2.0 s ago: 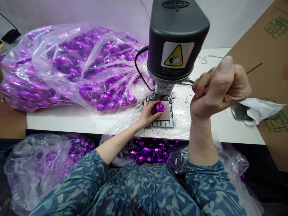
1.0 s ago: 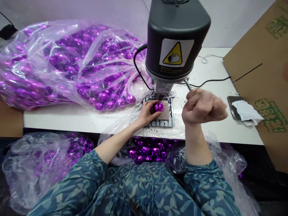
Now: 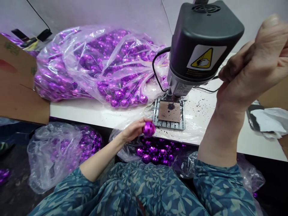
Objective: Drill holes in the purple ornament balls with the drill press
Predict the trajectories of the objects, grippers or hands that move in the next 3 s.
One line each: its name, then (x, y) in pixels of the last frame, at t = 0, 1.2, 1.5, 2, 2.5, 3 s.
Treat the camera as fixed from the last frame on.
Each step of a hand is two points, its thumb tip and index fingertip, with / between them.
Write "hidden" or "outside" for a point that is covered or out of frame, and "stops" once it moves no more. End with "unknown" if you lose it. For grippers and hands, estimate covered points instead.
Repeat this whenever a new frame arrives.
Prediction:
purple ornament ball: hidden hidden (155, 96) (164, 108) (170, 109) (170, 110)
right hand: (273, 14)/(249, 56) (286, 16)/(239, 67) outside/(242, 64) (284, 27)/(249, 69) (286, 31)/(248, 68) (280, 41)/(245, 77)

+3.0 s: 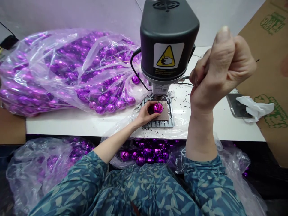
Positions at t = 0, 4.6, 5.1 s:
left hand: (161, 114)/(157, 103) (123, 169)/(126, 163) (112, 183)/(104, 190)

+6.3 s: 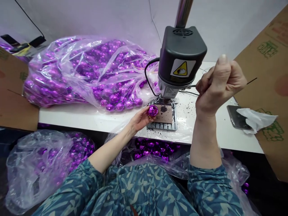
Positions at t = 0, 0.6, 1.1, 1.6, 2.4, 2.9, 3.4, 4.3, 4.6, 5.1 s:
drill press feed lever: (193, 86) (193, 86) (195, 86) (194, 86) (192, 90) (190, 94) (194, 83) stops
purple ornament ball: (153, 111) (155, 110) (161, 110) (163, 112) (163, 111) (163, 112) (155, 139) hidden hidden hidden
left hand: (151, 105)/(154, 108) (156, 110)/(154, 104) (163, 115)/(160, 105) (165, 116)/(163, 107) (166, 116)/(162, 108) (166, 116)/(162, 108) (160, 144)/(158, 134) (145, 108)/(142, 108) (147, 97)/(147, 92) (147, 96)/(145, 86)
right hand: (224, 57)/(210, 84) (225, 58)/(210, 85) (226, 59)/(212, 86) (225, 61)/(212, 86) (211, 90)/(207, 108) (199, 102)/(202, 115) (224, 47)/(211, 75) (227, 51)/(209, 80) (227, 51)/(210, 81) (227, 53)/(210, 82)

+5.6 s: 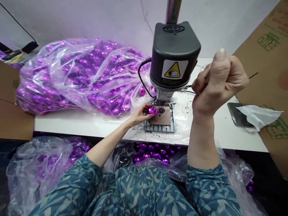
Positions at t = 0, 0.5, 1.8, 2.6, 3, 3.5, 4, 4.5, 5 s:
drill press feed lever: (189, 86) (190, 87) (186, 95) (188, 85) (189, 86) (189, 87) (189, 88) (188, 90) (187, 93)
purple ornament ball: (153, 112) (158, 113) (161, 114) hidden hidden hidden hidden hidden hidden
purple ornament ball: (142, 91) (142, 91) (142, 91) (142, 89) (142, 88) (151, 109) (161, 113) stops
left hand: (154, 115)/(153, 106) (160, 117)/(159, 108) (163, 118)/(159, 109) unknown
right hand: (223, 51)/(208, 83) (222, 52)/(209, 84) (197, 104)/(199, 117) (223, 49)/(208, 82) (223, 53)/(209, 86) (225, 55)/(210, 84) (226, 56)/(209, 87) (213, 82)/(207, 105) (201, 103)/(201, 116)

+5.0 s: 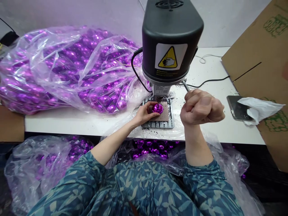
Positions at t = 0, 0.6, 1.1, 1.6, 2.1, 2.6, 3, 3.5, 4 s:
drill press feed lever: (186, 86) (186, 89) (189, 77) (189, 75) (188, 76) (187, 79) (188, 80) (186, 81) (185, 85)
purple ornament ball: (158, 109) (157, 112) (141, 155) hidden hidden hidden hidden hidden hidden
purple ornament ball: hidden hidden hidden (150, 84) (140, 86) (149, 105) (156, 106) (158, 109) (158, 109)
left hand: (160, 114)/(157, 104) (160, 114)/(157, 105) (150, 148)/(150, 137) (153, 86)/(153, 82) (144, 83)/(142, 82) (148, 103)/(145, 100) (157, 109)/(153, 102) (161, 115)/(158, 104) (160, 115)/(157, 104)
right hand: (201, 98)/(201, 112) (195, 98)/(196, 112) (243, 15)/(213, 63) (232, 20)/(209, 66) (233, 25)/(211, 71) (231, 32)/(207, 74) (230, 35)/(211, 75) (229, 48)/(211, 85) (207, 89)/(202, 105)

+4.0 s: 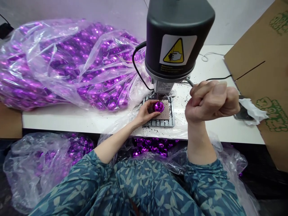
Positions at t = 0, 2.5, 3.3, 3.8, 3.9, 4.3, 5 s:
drill press feed lever: (190, 82) (193, 74) (192, 78) (192, 77) (192, 78) (191, 81) (189, 85)
purple ornament ball: hidden hidden (154, 104) (159, 107) stops
right hand: (213, 87)/(206, 104) (240, 36)/(218, 82) (243, 37)/(216, 81) (239, 45)/(216, 84) (232, 56)/(214, 92) (223, 70)/(214, 99) (198, 101)/(200, 113)

